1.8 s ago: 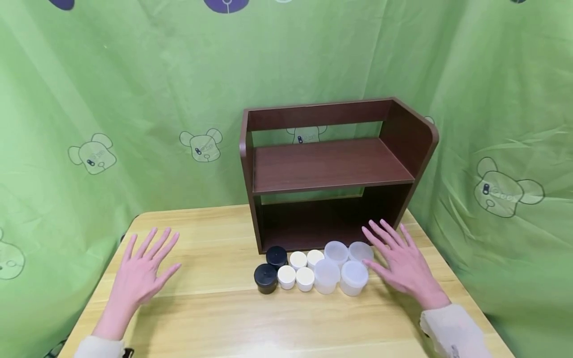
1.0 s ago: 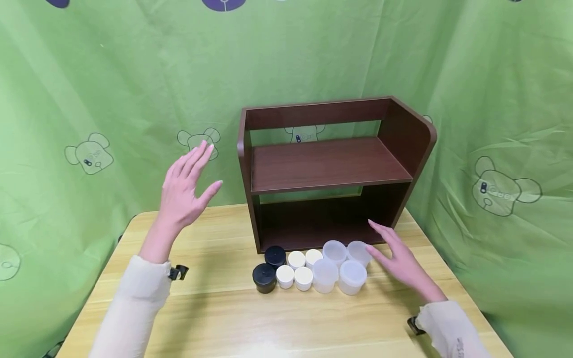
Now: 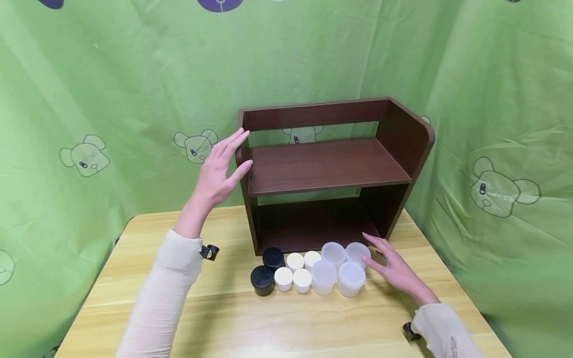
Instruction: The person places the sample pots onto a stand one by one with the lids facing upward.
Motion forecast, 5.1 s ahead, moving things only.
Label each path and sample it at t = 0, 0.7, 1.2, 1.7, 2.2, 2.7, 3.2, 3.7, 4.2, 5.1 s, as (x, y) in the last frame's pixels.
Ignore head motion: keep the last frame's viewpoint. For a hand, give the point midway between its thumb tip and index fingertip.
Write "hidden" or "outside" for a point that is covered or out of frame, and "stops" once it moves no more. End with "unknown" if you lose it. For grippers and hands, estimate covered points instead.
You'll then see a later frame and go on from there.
translucent plastic sample pot: (357, 257) (357, 257) (356, 255) (356, 255) (356, 254) (357, 249) (361, 241) (355, 224) (340, 189) (291, 148)
right hand: (376, 244) (373, 248) (372, 250) (372, 249) (372, 248) (374, 242) (380, 232) (376, 216) (362, 180) (309, 138)

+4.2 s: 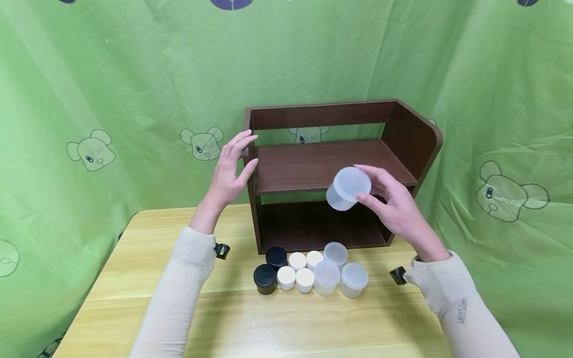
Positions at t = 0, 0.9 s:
translucent plastic sample pot: (348, 189) (299, 147)
right hand: (369, 181) (316, 138)

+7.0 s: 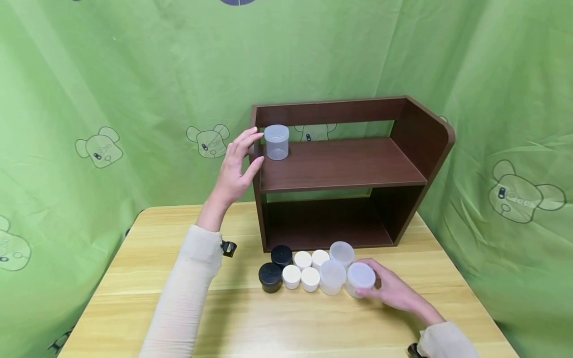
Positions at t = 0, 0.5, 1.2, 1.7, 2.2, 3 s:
translucent plastic sample pot: (360, 279) (364, 275) (361, 247) (343, 219) (325, 188) (293, 157)
right hand: (368, 275) (372, 269) (369, 243) (352, 216) (334, 184) (302, 151)

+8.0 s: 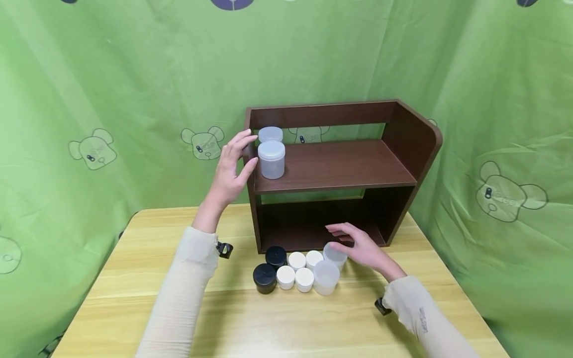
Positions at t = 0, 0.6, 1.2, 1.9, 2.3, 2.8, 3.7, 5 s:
translucent plastic sample pot: (335, 256) (335, 256) (335, 254) (335, 255) (337, 248) (337, 236) (336, 213) (310, 139)
right hand: (341, 235) (346, 248) (346, 249) (347, 250) (350, 241) (351, 228) (351, 203) (324, 128)

